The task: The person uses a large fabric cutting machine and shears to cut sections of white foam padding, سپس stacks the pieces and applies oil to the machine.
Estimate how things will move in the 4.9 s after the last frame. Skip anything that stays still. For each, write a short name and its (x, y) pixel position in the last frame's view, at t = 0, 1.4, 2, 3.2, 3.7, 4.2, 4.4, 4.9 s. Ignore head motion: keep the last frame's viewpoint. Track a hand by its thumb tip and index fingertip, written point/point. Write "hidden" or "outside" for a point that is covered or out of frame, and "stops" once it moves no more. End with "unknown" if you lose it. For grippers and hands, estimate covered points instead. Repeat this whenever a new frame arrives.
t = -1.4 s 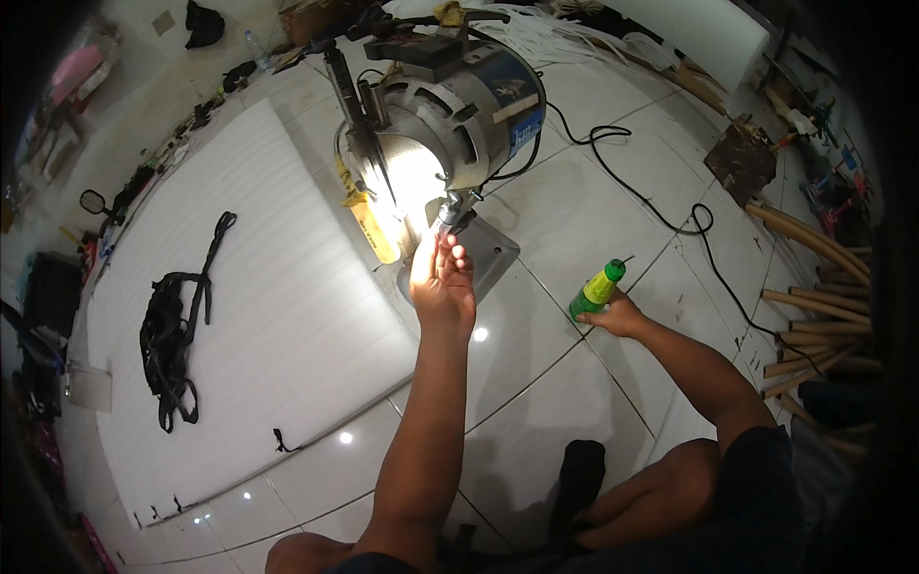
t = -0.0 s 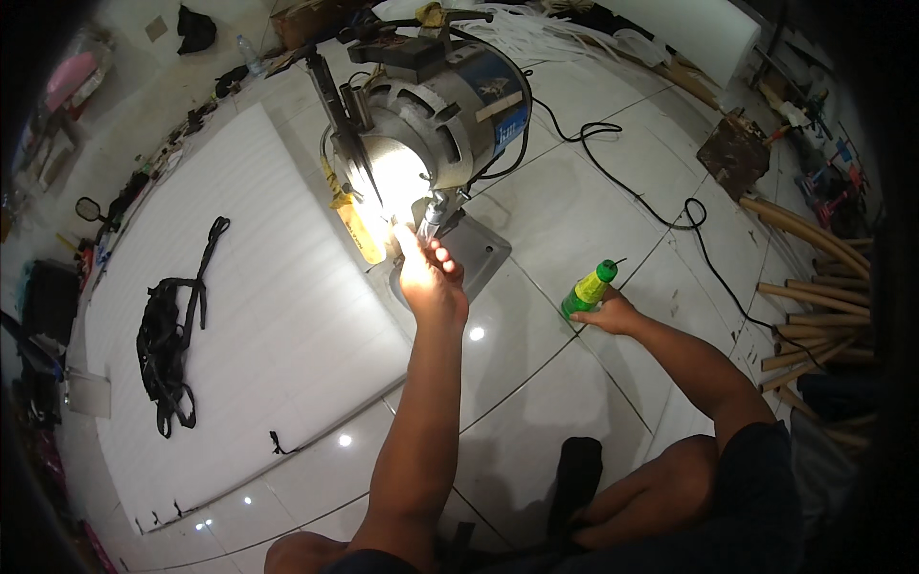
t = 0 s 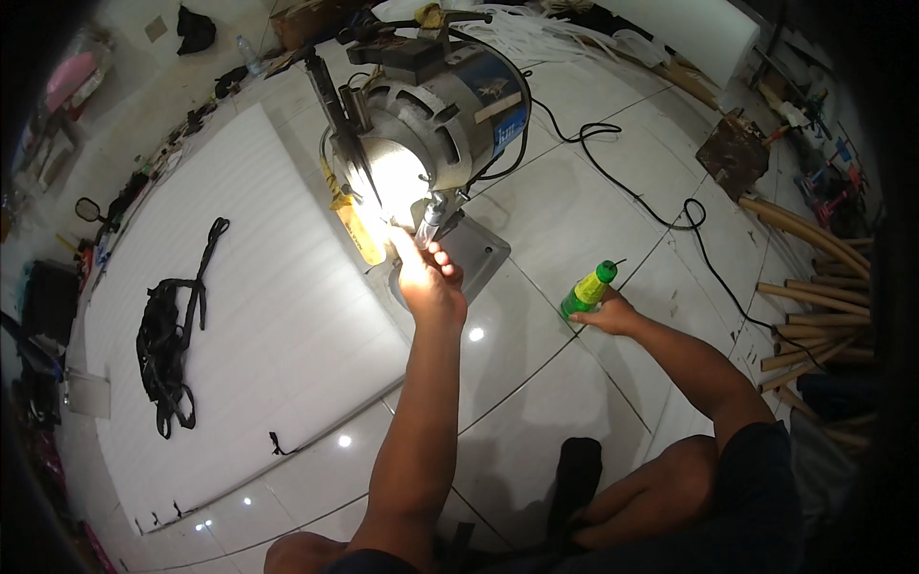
green oil bottle with yellow label: (589, 290) (585, 291) (585, 271) (592, 253) (571, 257) (546, 248) (570, 249) (561, 250)
small clear oil cup: (427, 230) (410, 242) (430, 303) (476, 303) (488, 305) (465, 300) (484, 300) (472, 303)
left hand: (397, 234)/(428, 241) (392, 248)/(416, 259) (416, 308)/(427, 310) (455, 309)/(462, 308) (468, 314)/(475, 312) (444, 309)/(453, 309) (463, 305)/(472, 310) (450, 308)/(461, 312)
right hand: (574, 318)/(583, 289) (572, 319)/(578, 293) (574, 305)/(582, 270) (641, 259)/(620, 220) (623, 251)/(595, 217) (609, 237)/(577, 200) (634, 244)/(606, 205) (623, 242)/(597, 208)

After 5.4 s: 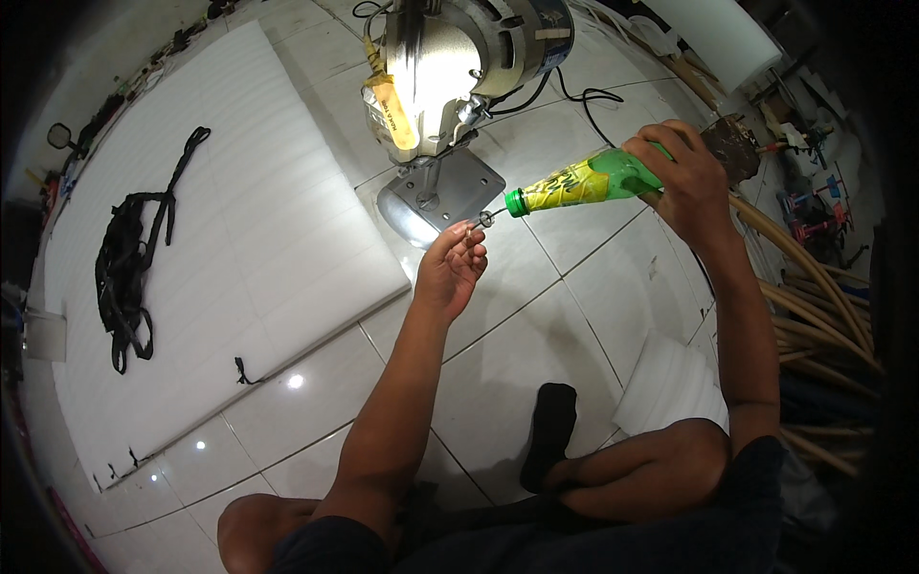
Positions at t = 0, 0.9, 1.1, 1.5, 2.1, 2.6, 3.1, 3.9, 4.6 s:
left hand: (458, 228)/(469, 227) (448, 216)/(470, 232) (450, 218)/(473, 230) (451, 219)/(470, 226) (452, 219)/(472, 226) (452, 220)/(470, 223) (459, 225)/(470, 218) (445, 220)/(462, 220) (436, 212)/(463, 231)

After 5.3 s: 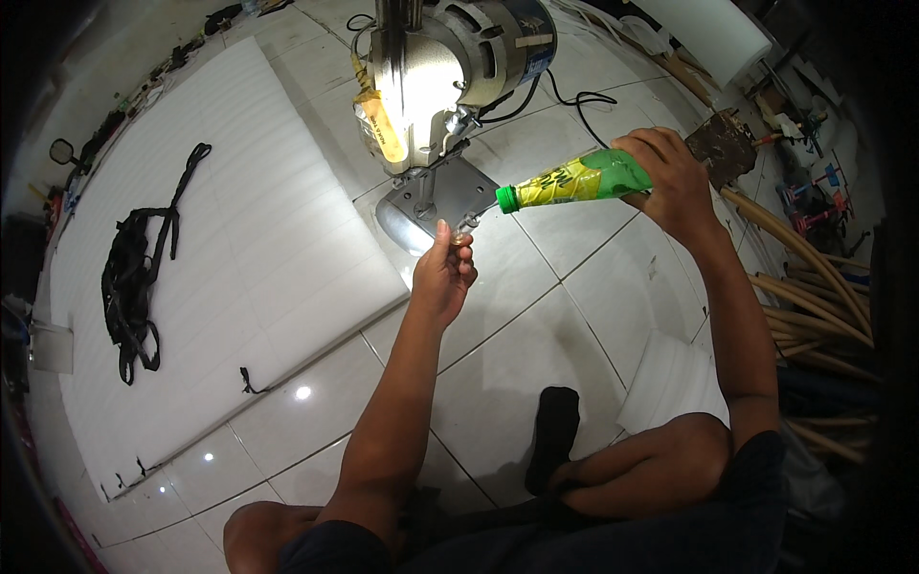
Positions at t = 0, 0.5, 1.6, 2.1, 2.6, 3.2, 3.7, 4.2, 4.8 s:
left hand: (437, 221)/(463, 240) (443, 224)/(467, 234) (446, 231)/(461, 228) (453, 237)/(458, 223) (454, 238)/(457, 223) (435, 227)/(455, 231) (432, 223)/(454, 239) (431, 226)/(453, 232) (448, 237)/(445, 223)

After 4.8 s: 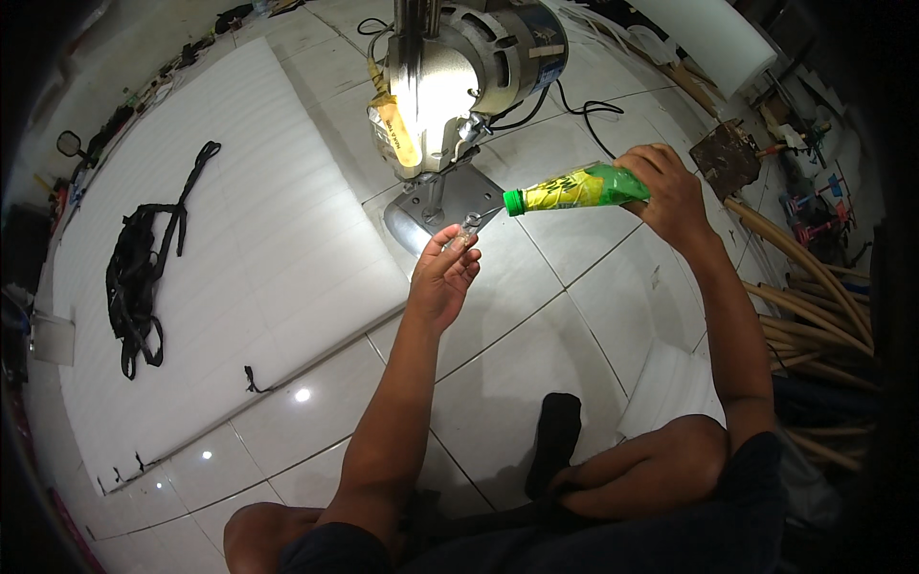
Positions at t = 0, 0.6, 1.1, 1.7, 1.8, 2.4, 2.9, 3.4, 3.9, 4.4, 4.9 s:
green oil bottle with yellow label: (580, 188) (583, 187) (583, 189) (580, 188) (578, 188) (580, 190) (580, 190) (581, 190) (582, 186) (593, 190) (587, 212)
small clear oil cup: (468, 228) (469, 229) (470, 230) (464, 228) (462, 228) (463, 232) (464, 231) (465, 231) (467, 228) (457, 200) (445, 170)
left hand: (458, 242)/(455, 229) (461, 245)/(456, 229) (460, 245)/(457, 229) (446, 235)/(462, 233) (440, 234)/(461, 235) (438, 230)/(466, 239) (439, 230)/(465, 239) (441, 232)/(460, 236) (443, 228)/(462, 238) (437, 206)/(457, 212) (427, 178)/(445, 181)
right hand: (623, 201)/(623, 165) (624, 200)/(626, 167) (625, 201)/(626, 167) (622, 201)/(624, 167) (622, 201)/(622, 166) (623, 201)/(624, 167) (623, 202)/(625, 169) (623, 201)/(625, 169) (621, 206)/(626, 162) (600, 230)/(614, 194) (592, 252)/(604, 216)

